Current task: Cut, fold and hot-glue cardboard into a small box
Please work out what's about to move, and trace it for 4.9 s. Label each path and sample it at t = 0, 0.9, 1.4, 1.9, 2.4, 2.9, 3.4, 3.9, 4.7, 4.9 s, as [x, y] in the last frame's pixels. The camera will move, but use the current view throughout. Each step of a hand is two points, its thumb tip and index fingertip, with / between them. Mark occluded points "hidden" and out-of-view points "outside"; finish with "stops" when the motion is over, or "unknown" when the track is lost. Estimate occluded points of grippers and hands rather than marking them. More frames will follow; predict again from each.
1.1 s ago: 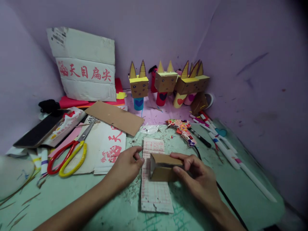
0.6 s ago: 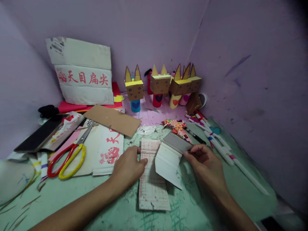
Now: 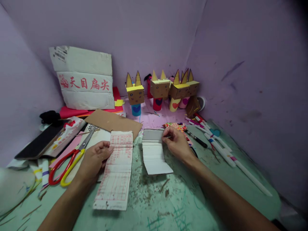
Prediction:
brown-and-white folded cardboard strip: [154, 152] [149, 138] stops
cardboard strip with red printed grid: [117, 169] [134, 180] [143, 187] [146, 184] [146, 176] [143, 177] [145, 189] [147, 190] [148, 200] [147, 201]
left hand: [118, 150]/[111, 147] [129, 159]/[125, 162] [129, 173]/[131, 157] [133, 213]/[146, 204] [134, 199]/[141, 201] [136, 202]/[141, 204] [124, 184]/[134, 172] [131, 169]/[136, 169] [134, 191]/[142, 180] [134, 198]/[142, 183]
right hand: [164, 138]/[164, 137] [162, 149]/[151, 145] [165, 197]/[151, 193] [169, 201]/[153, 193] [158, 189]/[155, 191] [157, 194]/[154, 157] [151, 171]/[149, 160] [154, 171]/[154, 168] [162, 188]/[149, 178] [163, 199]/[150, 181]

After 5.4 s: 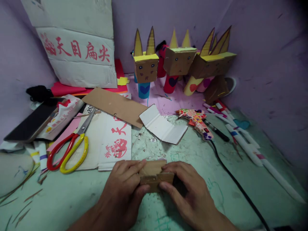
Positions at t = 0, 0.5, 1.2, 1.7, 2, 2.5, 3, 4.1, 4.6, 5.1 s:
brown-and-white folded cardboard strip: [162, 127] [162, 127] [162, 127] [162, 127] [162, 127] [162, 127] [162, 127] [167, 142] [180, 194] [175, 169]
cardboard strip with red printed grid: [155, 176] [157, 182] [149, 182] [150, 178] [150, 171] [142, 185] [145, 182] [133, 202] [145, 207] [155, 205]
left hand: [145, 186]/[150, 177] [142, 180]/[152, 171] [147, 177]/[145, 185] [133, 169]/[142, 156] [116, 170]/[136, 155] [122, 160]/[127, 169] [128, 162]/[126, 167] [131, 168]/[132, 172] [151, 185]/[153, 171] unknown
right hand: [164, 181]/[163, 174] [161, 182]/[161, 168] [155, 181]/[158, 177] [172, 199]/[158, 151] [170, 184]/[159, 149] outside/[149, 166] [181, 165]/[173, 149] [171, 136]/[170, 142] [169, 165]/[169, 170] [203, 173]/[198, 184]

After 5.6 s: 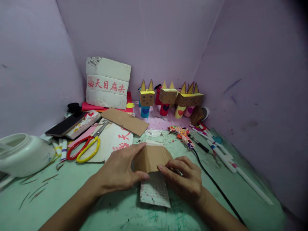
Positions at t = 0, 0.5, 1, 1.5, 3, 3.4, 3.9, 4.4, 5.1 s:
cardboard strip with red printed grid: [154, 184] [154, 184] [154, 184] [154, 184] [153, 176] [153, 146] [152, 145] [150, 146] [154, 177]
left hand: [148, 175]/[146, 144] [147, 171]/[148, 145] [146, 175]/[151, 149] [143, 176]/[152, 151] [148, 175]/[156, 159] [155, 179]/[155, 160] [154, 177]/[154, 160] [151, 176]/[154, 160] [154, 178]/[154, 160]
right hand: [167, 169]/[158, 168] [169, 173]/[167, 156] [169, 178]/[167, 177] [168, 177]/[163, 158] [161, 176]/[160, 168] [160, 176]/[159, 169] [160, 137]/[157, 138] [151, 164]/[152, 147] [154, 182]/[156, 142]

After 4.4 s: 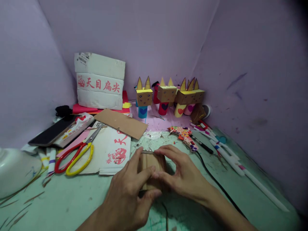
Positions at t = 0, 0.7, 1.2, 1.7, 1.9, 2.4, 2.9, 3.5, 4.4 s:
brown-and-white folded cardboard strip: [153, 168] [157, 172] [157, 169] [153, 166] [150, 165] [144, 155] [142, 159] [150, 148] [160, 150]
cardboard strip with red printed grid: [150, 153] [156, 190] [158, 189] [155, 185] [154, 185] [147, 174] [145, 183] [153, 166] [158, 165]
left hand: [152, 189]/[155, 170] [156, 191]/[155, 170] [163, 197]/[158, 154] [162, 197]/[150, 155] [158, 190]/[145, 149] [140, 171]/[135, 139] [137, 181]/[140, 140] [141, 153]/[144, 143] [147, 166]/[148, 144]
right hand: [152, 175]/[152, 154] [156, 195]/[156, 148] [152, 199]/[158, 149] [149, 197]/[157, 146] [145, 195]/[156, 143] [138, 182]/[157, 135] [137, 196]/[155, 140] [161, 158]/[153, 148] [154, 168]/[159, 144]

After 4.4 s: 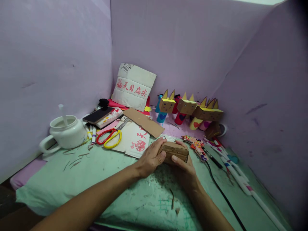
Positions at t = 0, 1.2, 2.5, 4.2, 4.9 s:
brown-and-white folded cardboard strip: [174, 149] [185, 130] [182, 132] [164, 155] [169, 155]
cardboard strip with red printed grid: [173, 157] [168, 162] [168, 167] [166, 175] [168, 169]
left hand: [167, 154]/[166, 141] [153, 179]/[171, 170] [164, 172]/[161, 180] [160, 179]/[164, 178] [162, 169]/[162, 172]
right hand: [172, 157]/[176, 143] [192, 136]/[186, 134] [178, 177]/[171, 179] [183, 170]/[179, 165] [180, 170]/[176, 151]

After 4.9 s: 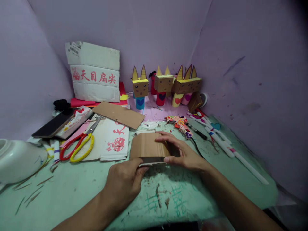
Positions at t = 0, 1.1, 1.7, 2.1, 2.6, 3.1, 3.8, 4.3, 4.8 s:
brown-and-white folded cardboard strip: [149, 147] [149, 149] [148, 154] [150, 154] [148, 141] [152, 139] [152, 144] [153, 141] [153, 148]
cardboard strip with red printed grid: [151, 163] [150, 163] [146, 168] [149, 169] [146, 152] [149, 154] [152, 154] [155, 152] [153, 165]
left hand: [143, 166]/[146, 168] [144, 159]/[139, 137] [150, 172]/[140, 140] [154, 173]/[138, 136] [157, 155]/[143, 128] [141, 140]/[140, 124] [133, 133]/[143, 129] [149, 153]/[146, 127] [156, 177]/[139, 128]
right hand: [161, 162]/[155, 142] [161, 160]/[154, 144] [144, 173]/[148, 143] [149, 171]/[155, 133] [151, 149]/[151, 128] [150, 151]/[153, 127] [152, 146]/[149, 132] [149, 154]/[154, 131] [147, 174]/[160, 127]

